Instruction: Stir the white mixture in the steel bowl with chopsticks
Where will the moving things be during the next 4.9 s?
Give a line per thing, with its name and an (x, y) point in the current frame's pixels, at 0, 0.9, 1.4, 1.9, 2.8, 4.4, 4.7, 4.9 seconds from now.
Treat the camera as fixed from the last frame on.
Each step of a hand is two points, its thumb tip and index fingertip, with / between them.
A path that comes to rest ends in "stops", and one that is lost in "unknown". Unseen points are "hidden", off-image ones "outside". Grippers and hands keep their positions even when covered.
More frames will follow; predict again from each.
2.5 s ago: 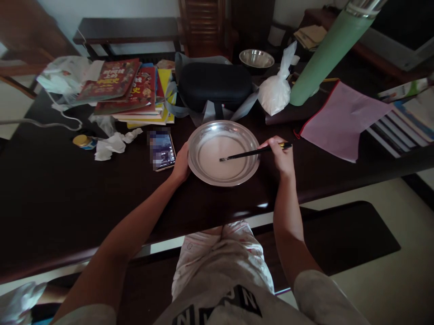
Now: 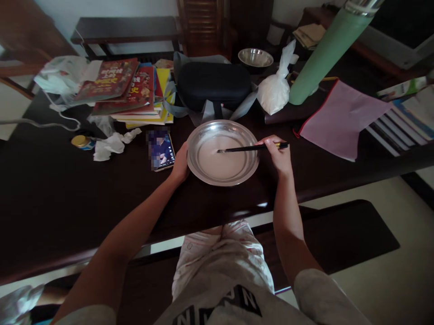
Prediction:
left hand: (190, 142)/(197, 146) (193, 144)/(198, 145) (193, 145)/(198, 145) (192, 142)/(196, 144) (183, 172)/(190, 168) (186, 137)/(191, 146) stops

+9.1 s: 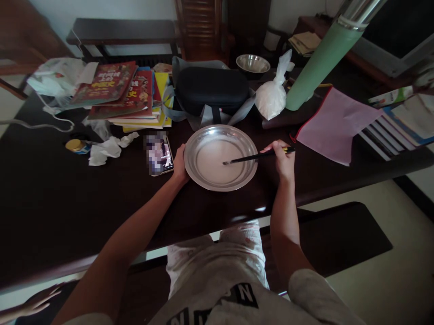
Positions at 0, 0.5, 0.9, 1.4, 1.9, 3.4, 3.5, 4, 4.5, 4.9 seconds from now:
pair of black chopsticks: (259, 156) (251, 158) (249, 157) (256, 153) (256, 158) (254, 158) (251, 156) (258, 154) (253, 158) (252, 157)

